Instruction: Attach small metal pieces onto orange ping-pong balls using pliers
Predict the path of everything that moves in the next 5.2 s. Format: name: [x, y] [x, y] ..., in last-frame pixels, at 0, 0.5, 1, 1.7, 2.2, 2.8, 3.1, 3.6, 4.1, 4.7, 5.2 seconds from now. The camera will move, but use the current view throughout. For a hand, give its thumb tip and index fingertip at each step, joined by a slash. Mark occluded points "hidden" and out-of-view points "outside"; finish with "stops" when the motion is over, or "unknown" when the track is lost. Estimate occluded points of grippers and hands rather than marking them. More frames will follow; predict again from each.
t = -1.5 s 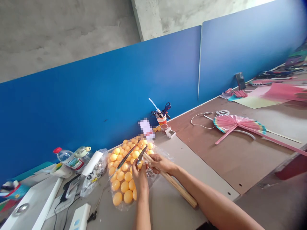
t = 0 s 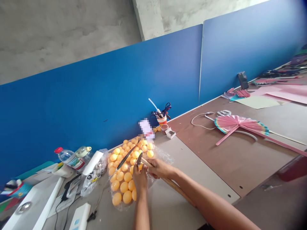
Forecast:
wooden-handled hammer: [166, 180] [166, 176] [165, 177] [168, 172] stops
orange ball with metal fitting: [141, 166] [139, 164] [139, 165] [140, 164] [133, 168] [136, 168] stops
left hand: [144, 163]/[142, 162] [143, 162]/[139, 159] [143, 162]/[141, 161] [137, 161]/[138, 160] [128, 165]/[131, 163] [131, 163]/[135, 165] [132, 163]/[136, 164] [133, 163]/[137, 164] [132, 162]/[138, 163] [137, 162]/[138, 164] [132, 162]/[136, 166]
right hand: [145, 171]/[149, 169] [145, 168]/[149, 167] [147, 170]/[148, 168] [157, 155]/[154, 152] [159, 156]/[157, 150] [156, 159]/[156, 151] [156, 160]/[156, 150] [153, 160]/[153, 156] [148, 169]/[147, 169] [149, 170]/[147, 170] [149, 177]/[147, 174]

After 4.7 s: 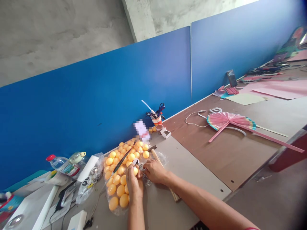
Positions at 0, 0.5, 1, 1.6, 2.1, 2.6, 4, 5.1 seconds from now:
right hand: [145, 172]/[144, 171] [146, 178]/[144, 175] [146, 172]/[144, 171] [147, 179]/[145, 175] [146, 173]/[147, 175] [147, 174]/[149, 176] [142, 163]/[146, 164] [142, 168]/[143, 166]

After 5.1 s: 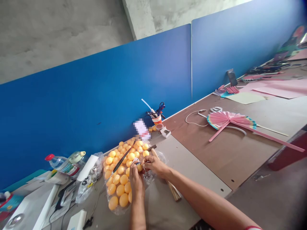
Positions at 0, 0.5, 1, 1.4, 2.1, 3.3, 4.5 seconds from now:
right hand: [142, 167]/[143, 165] [140, 168]/[142, 166] [142, 163]/[145, 162] [142, 164]/[144, 162] [142, 164]/[145, 163] [141, 164]/[146, 164] [144, 160]/[148, 160]

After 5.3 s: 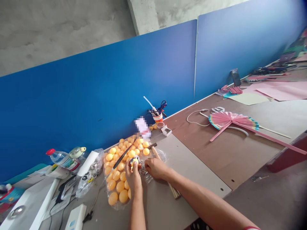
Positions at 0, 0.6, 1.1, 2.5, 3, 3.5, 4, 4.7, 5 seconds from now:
orange ball with metal fitting: [135, 162] [136, 162] hidden [143, 161] stops
right hand: [148, 169]/[147, 171] [148, 169]/[148, 173] [148, 159]/[144, 159] [144, 157]/[148, 157] [145, 159]/[146, 159] [148, 158]/[147, 154] [149, 156]/[149, 154] [147, 155]/[149, 155] [146, 155]/[148, 155]

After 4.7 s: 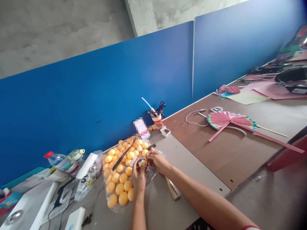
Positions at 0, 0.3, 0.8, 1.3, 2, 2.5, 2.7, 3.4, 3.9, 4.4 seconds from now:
right hand: [146, 157]/[148, 156] [146, 156]/[148, 156] [145, 158]/[148, 156] [143, 157]/[147, 157] [144, 159]/[146, 157] [144, 160]/[147, 158] [144, 160]/[146, 159] [142, 162]/[145, 162] stops

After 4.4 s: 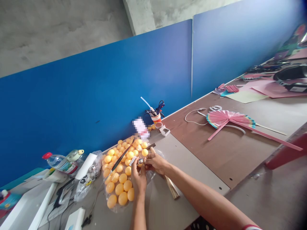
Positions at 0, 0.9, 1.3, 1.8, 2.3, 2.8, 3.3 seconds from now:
orange ball with metal fitting: [141, 162] [141, 162] [141, 163] [141, 163] [142, 164] [139, 162] [134, 165]
left hand: [143, 162]/[139, 158] [143, 163]/[139, 158] [142, 164]/[138, 158] [142, 164]/[139, 159] [143, 164]/[140, 159] [138, 161]/[137, 158] [132, 163]/[131, 162]

